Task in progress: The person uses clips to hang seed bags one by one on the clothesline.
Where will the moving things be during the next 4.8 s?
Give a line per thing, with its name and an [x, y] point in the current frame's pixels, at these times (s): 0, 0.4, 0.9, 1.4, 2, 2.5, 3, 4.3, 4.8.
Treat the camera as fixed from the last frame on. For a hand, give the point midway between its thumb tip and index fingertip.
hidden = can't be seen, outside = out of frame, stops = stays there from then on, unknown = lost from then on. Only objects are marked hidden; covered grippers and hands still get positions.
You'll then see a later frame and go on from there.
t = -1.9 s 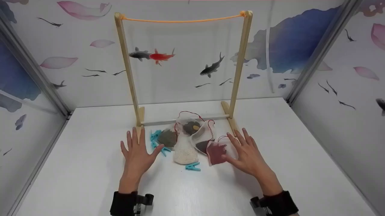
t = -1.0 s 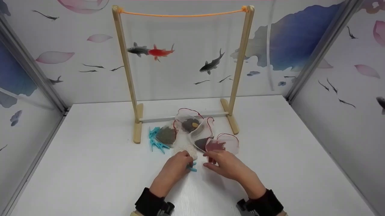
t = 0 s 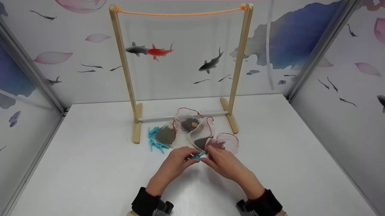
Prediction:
mesh bag of white seeds: [182, 143] [182, 143] [182, 143] [182, 143] [188, 150] [187, 152] [190, 158] [189, 130] [208, 81]
blue clothespin: [198, 156] [199, 158] [199, 157] [199, 154] [205, 154] [209, 153] [211, 153] [221, 95] [233, 28]
left hand: [203, 157] [203, 158] [204, 157] [202, 154] [187, 154] [187, 154] [188, 149] [188, 120] [206, 77]
right hand: [207, 158] [206, 160] [207, 159] [208, 158] [216, 153] [215, 153] [216, 154] [231, 96] [241, 30]

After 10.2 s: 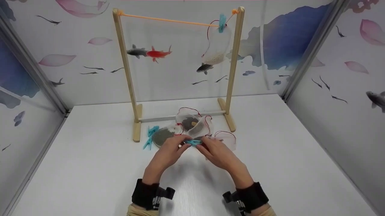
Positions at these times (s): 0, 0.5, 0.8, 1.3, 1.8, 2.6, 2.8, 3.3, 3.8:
mesh bag of green seeds: [164, 136] [164, 136] [164, 136] [164, 136] [165, 141] [173, 140] [179, 140] [185, 118] [185, 83]
blue clothespin: [193, 142] [194, 143] [195, 141] [201, 134] [202, 133] [204, 127] [206, 123] [207, 77] [208, 29]
left hand: [195, 143] [197, 143] [197, 139] [184, 148] [180, 151] [176, 131] [180, 128] [191, 104] [188, 68]
right hand: [201, 147] [202, 149] [205, 146] [211, 139] [212, 139] [214, 135] [216, 129] [219, 80] [218, 34]

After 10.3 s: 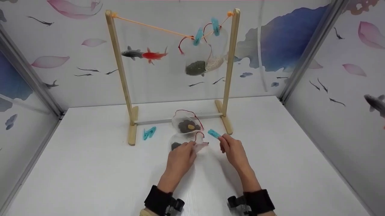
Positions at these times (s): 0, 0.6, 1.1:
mesh bag of red seeds: [197, 148] [181, 133] [164, 87]
blue clothespin: [214, 134] [205, 95] [191, 40]
left hand: [198, 148] [181, 126] [171, 82]
right hand: [221, 142] [215, 103] [205, 48]

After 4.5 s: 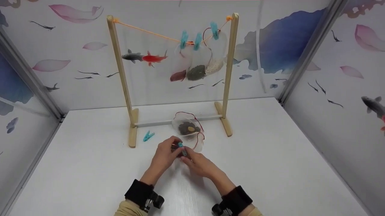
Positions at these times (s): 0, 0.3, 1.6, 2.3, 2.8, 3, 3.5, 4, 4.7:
mesh bag of black seeds: [192, 144] [192, 144] [192, 144] [192, 144] [192, 144] [184, 142] [178, 140] [180, 136] [159, 83]
blue clothespin: [182, 148] [188, 146] [193, 143] [195, 142] [206, 137] [206, 138] [201, 136] [202, 120] [177, 52]
left hand: [185, 145] [194, 145] [196, 140] [197, 139] [204, 147] [203, 159] [194, 149] [184, 136] [158, 81]
right hand: [184, 153] [195, 152] [202, 148] [203, 149] [216, 141] [217, 141] [210, 140] [209, 125] [187, 57]

